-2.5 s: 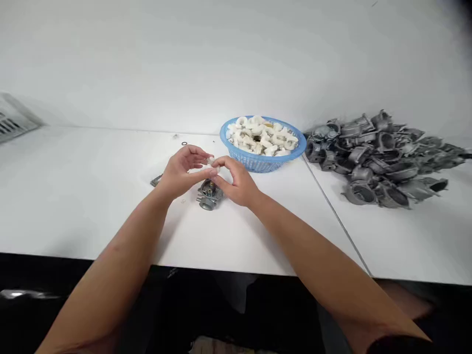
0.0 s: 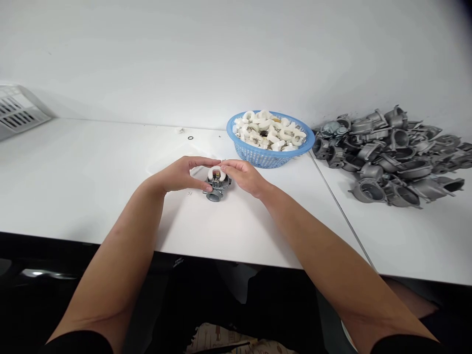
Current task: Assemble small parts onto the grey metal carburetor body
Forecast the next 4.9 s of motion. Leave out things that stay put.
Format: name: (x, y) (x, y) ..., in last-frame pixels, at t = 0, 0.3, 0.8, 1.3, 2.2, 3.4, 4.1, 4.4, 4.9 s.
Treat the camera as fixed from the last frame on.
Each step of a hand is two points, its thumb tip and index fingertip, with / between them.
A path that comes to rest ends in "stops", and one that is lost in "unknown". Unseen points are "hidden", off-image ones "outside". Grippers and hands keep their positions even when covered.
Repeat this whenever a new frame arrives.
left hand: (211, 190)/(221, 163) (213, 189)/(222, 167) (210, 192)/(221, 165) (200, 171)/(203, 154) (182, 167)/(182, 156) (198, 159)/(198, 155) (202, 158)/(202, 159) (204, 161)/(202, 161) (197, 170)/(200, 166)
right hand: (220, 166)/(214, 172) (218, 169)/(213, 173) (218, 185)/(213, 171) (220, 198)/(216, 177) (216, 197)/(215, 181) (214, 196)/(213, 178) (214, 197)/(211, 178) (212, 202)/(208, 176) (213, 202)/(209, 177)

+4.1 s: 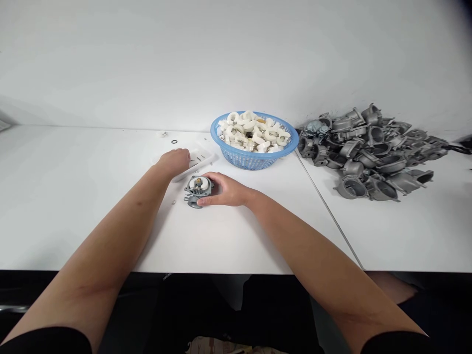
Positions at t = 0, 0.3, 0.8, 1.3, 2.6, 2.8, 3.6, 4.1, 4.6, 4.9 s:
grey metal carburetor body: (198, 193) (198, 192) (198, 193) (197, 194) (213, 171) stops
white plastic float: (198, 184) (198, 184) (198, 184) (198, 184) (213, 163) stops
left hand: (187, 163)/(187, 163) (189, 166)/(187, 166) (181, 176)/(184, 171) (172, 173)/(178, 168) (197, 164)/(198, 166) (200, 166)/(202, 168) stops
right hand: (197, 205)/(195, 184) (196, 211)/(192, 183) (197, 211)/(193, 184) (196, 213)/(192, 180) (211, 182)/(219, 164) stops

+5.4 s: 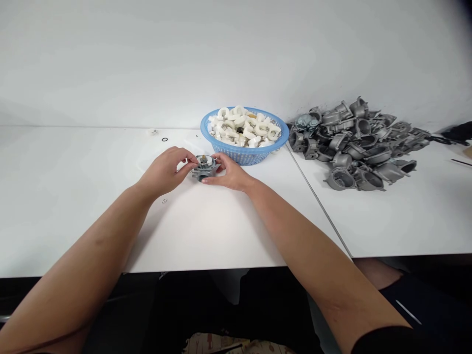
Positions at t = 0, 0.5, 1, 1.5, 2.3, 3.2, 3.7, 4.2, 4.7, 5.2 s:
right hand: (202, 181)/(208, 160) (203, 168)/(206, 157) (204, 166)/(205, 154) (205, 165)/(204, 152) (200, 169)/(207, 157) (200, 170)/(207, 159) (203, 163)/(208, 161) (207, 160)/(199, 160) (202, 164)/(197, 160) (204, 166)/(199, 161)

